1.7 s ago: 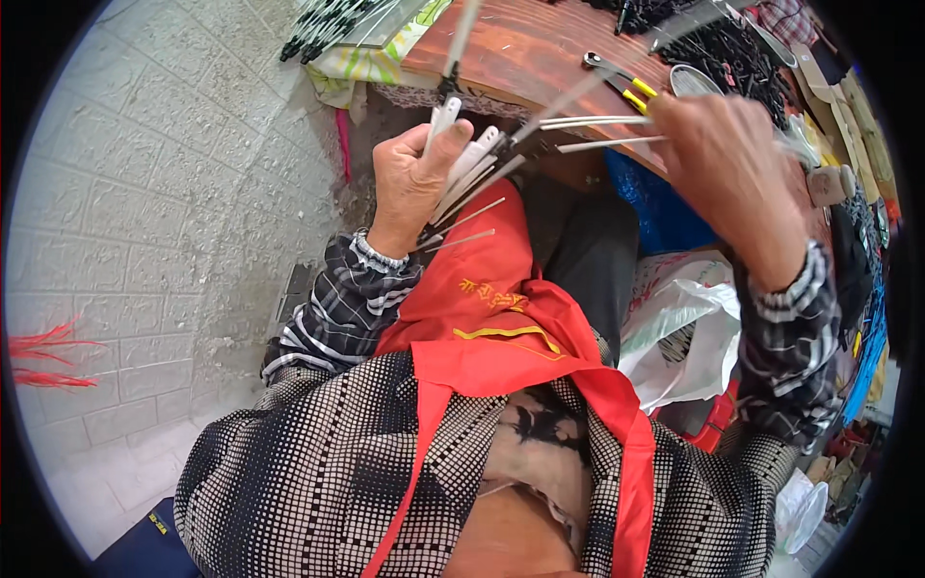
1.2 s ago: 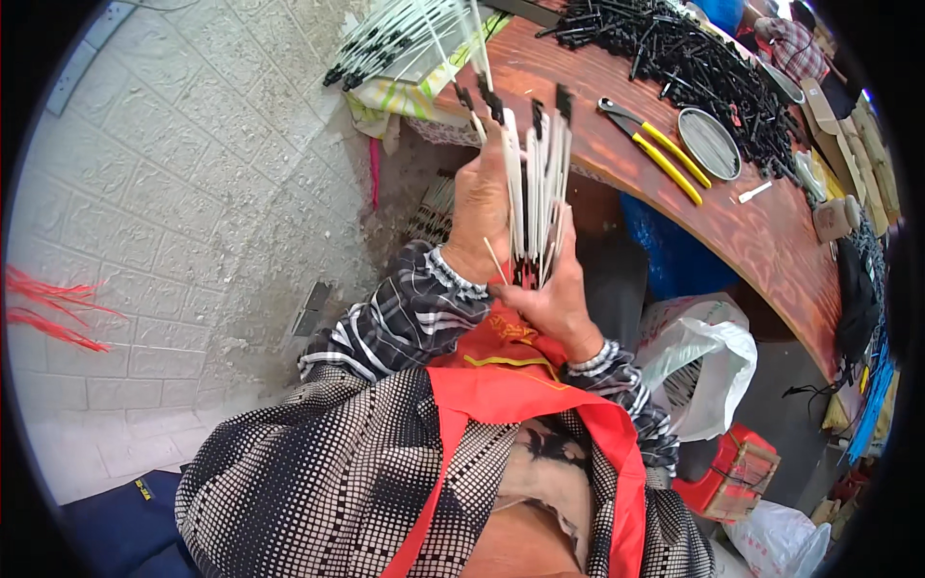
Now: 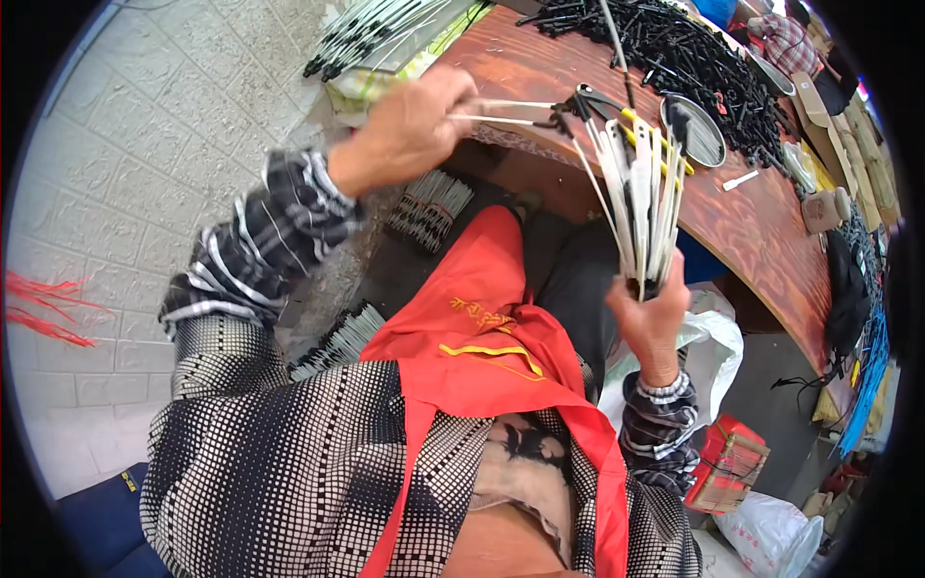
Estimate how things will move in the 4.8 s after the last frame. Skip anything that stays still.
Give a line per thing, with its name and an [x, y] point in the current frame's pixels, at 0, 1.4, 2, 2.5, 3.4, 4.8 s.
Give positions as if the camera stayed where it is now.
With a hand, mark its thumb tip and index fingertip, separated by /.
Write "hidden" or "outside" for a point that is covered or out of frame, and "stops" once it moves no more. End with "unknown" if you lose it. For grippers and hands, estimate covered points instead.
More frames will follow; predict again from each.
folding umbrella frame with white ribs: [642, 199] [454, 121] [304, 29] hidden hidden hidden
white woven sack: [701, 347] [701, 347] [701, 347] [701, 347] [678, 356] [665, 358]
left hand: [473, 118]/[471, 105] [487, 150]/[496, 141] outside [386, 14]/[359, 26] outside [715, 308]/[718, 310]
right hand: [621, 277]/[648, 235] [457, 203]/[481, 154] [565, 251]/[566, 231] [568, 280]/[567, 274] [708, 384]/[706, 391] [667, 385]/[674, 371]

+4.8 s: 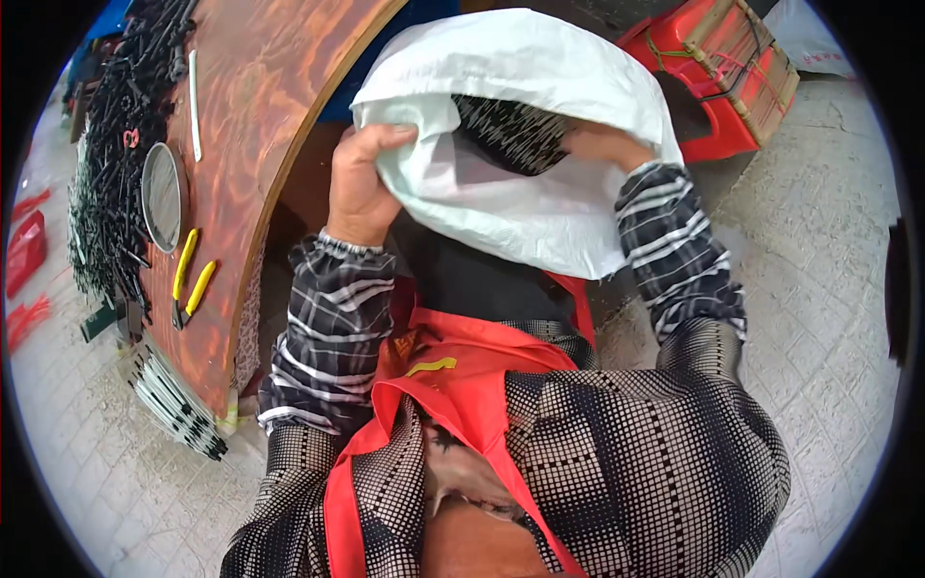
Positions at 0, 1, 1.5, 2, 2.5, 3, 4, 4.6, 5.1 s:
white woven sack: [513, 144] [546, 146] [539, 133] [533, 142] [528, 145] [551, 120] [589, 201] [617, 209] [632, 220]
left hand: [401, 127]/[419, 96] [394, 38]/[435, 28] [358, 54]/[419, 42] [357, 131]/[404, 116] [340, 81]/[375, 72] [500, 169]/[482, 132] [529, 120]/[540, 97] [691, 106]/[676, 100] [575, 192]/[565, 150]
right hand: [563, 135]/[549, 113] [577, 127]/[567, 110] [588, 104]/[580, 90] [539, 89]/[532, 77] [558, 115]/[552, 104] [605, 128]/[599, 108] [595, 261]/[599, 260] [563, 254]/[567, 245] [691, 156]/[691, 133]

